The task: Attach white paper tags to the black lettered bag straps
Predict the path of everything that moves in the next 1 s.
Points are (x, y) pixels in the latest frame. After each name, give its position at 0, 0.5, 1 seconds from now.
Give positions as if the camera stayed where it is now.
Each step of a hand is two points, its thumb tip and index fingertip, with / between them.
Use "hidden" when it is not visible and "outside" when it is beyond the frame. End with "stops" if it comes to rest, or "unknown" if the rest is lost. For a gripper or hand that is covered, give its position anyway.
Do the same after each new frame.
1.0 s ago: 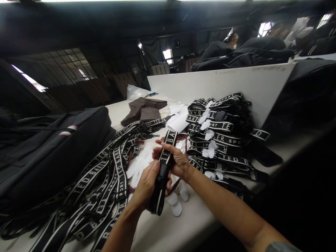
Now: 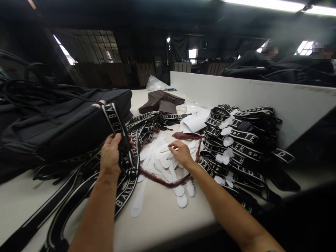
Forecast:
folded black lettered strap: (120, 138) (132, 145) (139, 141)
left hand: (123, 135)/(122, 137) (133, 136)/(135, 140) (141, 137)/(143, 138)
right hand: (169, 148)/(167, 148) (157, 156)/(162, 155) (170, 141)/(172, 138)

